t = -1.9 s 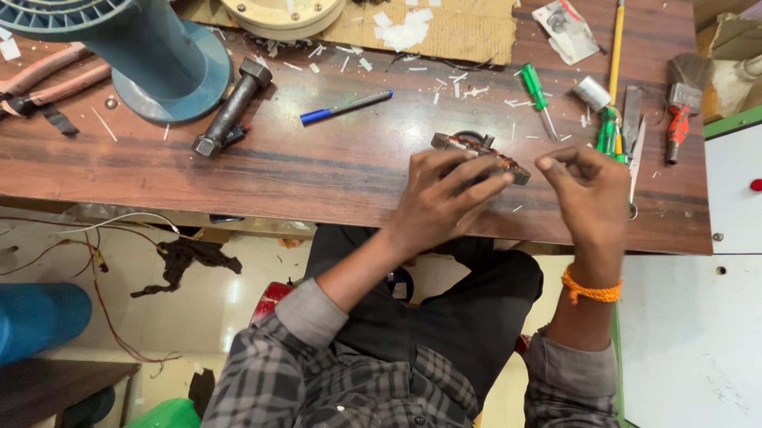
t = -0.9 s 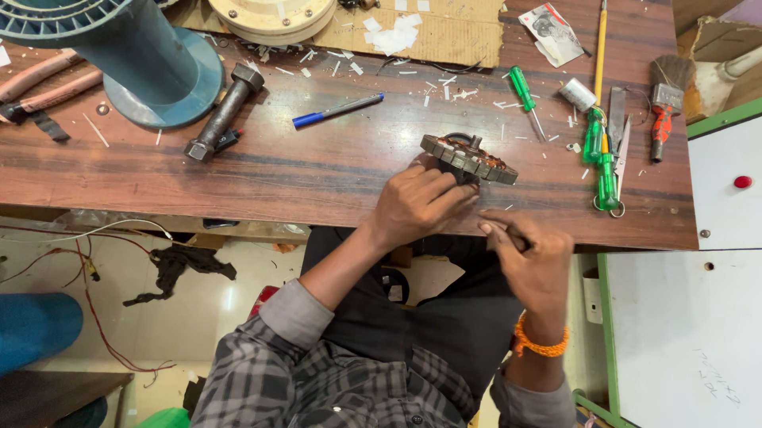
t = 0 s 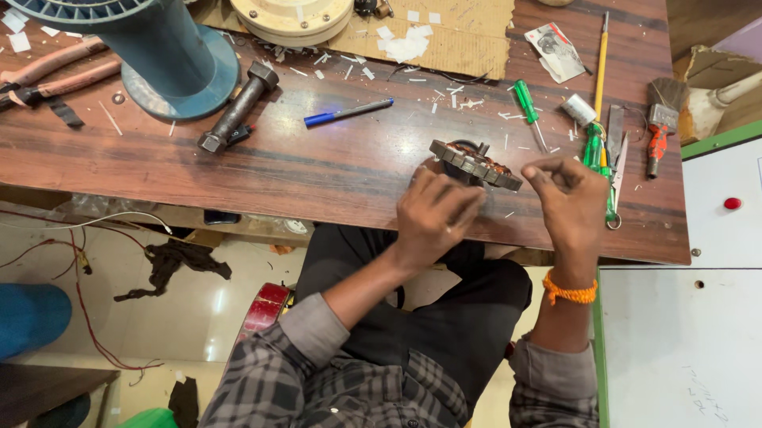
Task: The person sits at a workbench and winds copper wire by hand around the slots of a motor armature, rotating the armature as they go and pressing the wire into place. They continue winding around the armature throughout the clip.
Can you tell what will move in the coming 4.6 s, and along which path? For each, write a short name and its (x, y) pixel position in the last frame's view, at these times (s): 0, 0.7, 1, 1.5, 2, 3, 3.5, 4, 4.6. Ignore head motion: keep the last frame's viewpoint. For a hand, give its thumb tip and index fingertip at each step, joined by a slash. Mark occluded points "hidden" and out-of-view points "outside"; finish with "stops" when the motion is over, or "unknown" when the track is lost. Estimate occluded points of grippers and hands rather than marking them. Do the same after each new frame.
round motor armature with copper coils: (476, 164) (422, 155) (401, 151) (397, 151) (373, 158) (373, 152) (368, 145) stops
thin copper wire: (519, 171) (424, 179) (417, 178) (406, 227) (382, 241) (374, 195) (369, 191) (360, 183) (365, 186)
left hand: (481, 195)/(481, 183) (420, 180)/(441, 145) (392, 171)/(402, 119) (379, 195)/(362, 130) (353, 209)/(342, 139) (357, 183)/(374, 156) (349, 177)/(367, 149) (358, 162)/(368, 144) (360, 181)/(372, 164)
right hand: (526, 169)/(531, 169) (426, 178)/(431, 175) (420, 182)/(426, 182) (408, 221)/(416, 223) (390, 231)/(391, 236) (377, 193)/(381, 197) (370, 187)/(376, 192) (365, 187)/(366, 180) (369, 191)/(371, 187)

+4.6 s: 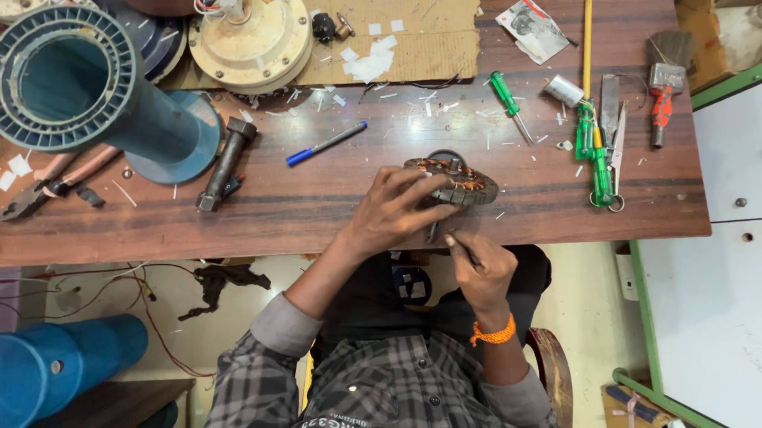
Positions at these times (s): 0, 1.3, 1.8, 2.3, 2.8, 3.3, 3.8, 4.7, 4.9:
thin copper wire: (446, 232) (519, 188) (468, 227) (472, 190) (513, 185) (483, 218) (498, 212) (476, 246) (472, 213)
left hand: (441, 229)/(455, 209) (467, 208)/(494, 182) (460, 227)/(470, 212) (455, 209)/(447, 209) (473, 222)/(481, 212) (463, 212)/(471, 186) (460, 215)/(468, 186) (450, 225)/(452, 216) (456, 222)/(450, 214)
right hand: (452, 237)/(455, 234) (528, 191)/(528, 187) (470, 229)/(473, 227) (483, 196)/(488, 192) (518, 186)/(522, 186) (488, 223)/(493, 217) (501, 216)/(505, 215) (485, 255)/(487, 246) (480, 216)/(482, 208)

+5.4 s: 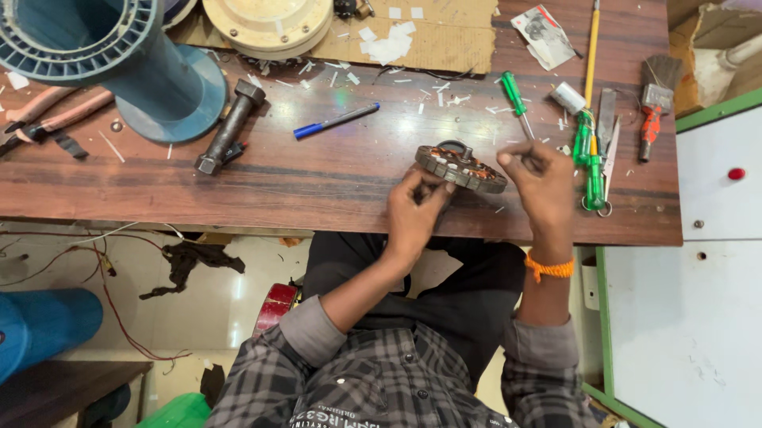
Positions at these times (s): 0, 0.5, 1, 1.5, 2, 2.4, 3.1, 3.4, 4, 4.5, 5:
thin copper wire: (495, 158) (485, 205) (452, 221) (474, 194) (496, 172) (498, 207) (463, 222) (478, 199) (511, 186) (473, 211) (450, 225)
left hand: (454, 186)/(451, 185) (460, 194)/(486, 164) (448, 216)/(464, 203) (453, 200)/(445, 201) (458, 202)/(458, 196) (460, 194)/(489, 169) (453, 204)/(452, 197) (453, 197)/(444, 198) (464, 216)/(476, 202) (459, 190)/(491, 165) (450, 216)/(463, 199)
right hand: (500, 157)/(503, 157) (492, 215)/(494, 214) (454, 224)/(457, 221) (479, 199)/(483, 193) (505, 170)/(510, 165) (505, 212)/(507, 210) (469, 228)/(473, 220) (486, 202)/(491, 197) (518, 186)/(522, 182) (481, 218)/(485, 213) (458, 230)/(459, 223)

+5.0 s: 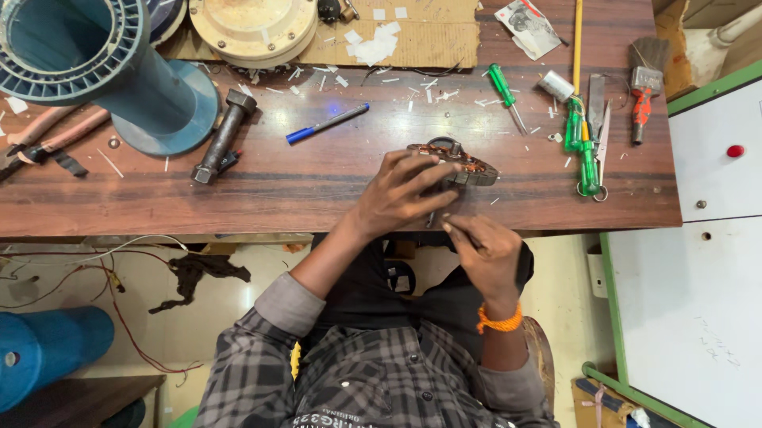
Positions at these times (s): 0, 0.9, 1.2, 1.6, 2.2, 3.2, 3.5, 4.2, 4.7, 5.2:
thin copper wire: (443, 219) (500, 161) (510, 178) (453, 209) (469, 190) (480, 197) (456, 213) (465, 157) (504, 169) (452, 210)
left hand: (442, 210)/(453, 192) (456, 199)/(467, 183) (449, 185)/(484, 148) (452, 196)/(473, 170) (454, 194)/(443, 196) (452, 188)/(478, 139) (450, 208)/(469, 193) (448, 191)/(439, 194) (449, 193)/(478, 172) (452, 198)/(469, 167)
right hand: (451, 224)/(451, 216) (505, 160)/(507, 156) (522, 183)/(523, 179) (458, 212)/(461, 208) (477, 192)/(481, 185) (485, 203)/(487, 199) (460, 214)/(465, 214) (474, 157)/(478, 154) (510, 170)/(511, 166) (457, 215)/(464, 210)

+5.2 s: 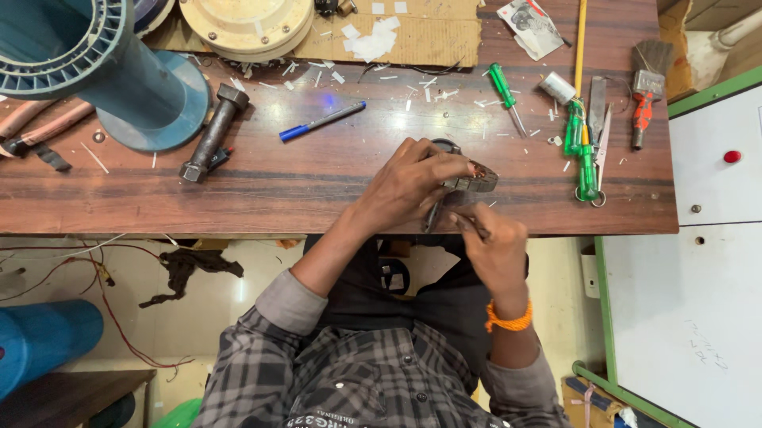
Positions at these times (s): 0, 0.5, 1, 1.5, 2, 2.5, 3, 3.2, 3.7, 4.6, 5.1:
thin copper wire: (451, 212) (472, 225) (484, 150) (503, 199) (453, 224) (464, 165) (500, 166) (521, 182) (450, 212) (471, 152) (515, 175)
left hand: (451, 199)/(470, 169) (445, 199)/(439, 198) (453, 199)/(445, 198) (449, 188)/(477, 155) (450, 215)/(455, 197) (450, 191)/(440, 199) (454, 208)/(467, 194) (453, 190)/(483, 166) (452, 215)/(472, 194) (453, 193)/(443, 191) (460, 193)/(489, 164)
right hand: (456, 217)/(463, 212) (479, 226)/(485, 220) (488, 151)/(493, 147) (511, 205)/(511, 201) (455, 229)/(459, 223) (469, 165)/(479, 164) (507, 164)/(515, 163) (531, 184)/(532, 183) (453, 215)/(456, 212) (480, 150)/(486, 145) (520, 176)/(526, 178)

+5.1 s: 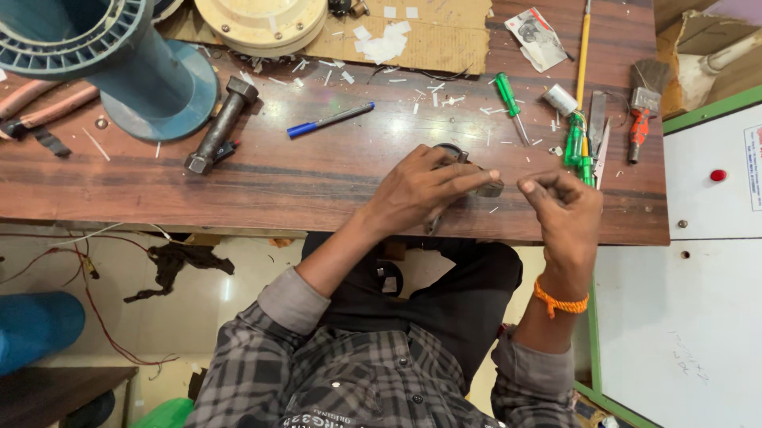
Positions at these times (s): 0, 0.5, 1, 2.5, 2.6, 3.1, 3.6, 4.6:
thin copper wire: (516, 183) (454, 220) (474, 205) (444, 234) (443, 230) (473, 234) (467, 160) (491, 221)
left hand: (463, 198)/(494, 170) (457, 226)/(473, 204) (456, 203)/(447, 201) (454, 196)/(478, 175) (452, 196)/(477, 178) (448, 208)/(438, 200) (457, 199)/(448, 199) (457, 201)/(485, 158)
right hand: (521, 184)/(526, 187) (457, 221)/(462, 219) (478, 206)/(483, 197) (450, 237)/(456, 233) (446, 233)/(450, 229) (478, 237)/(484, 230) (473, 161)/(475, 155) (499, 227)/(500, 223)

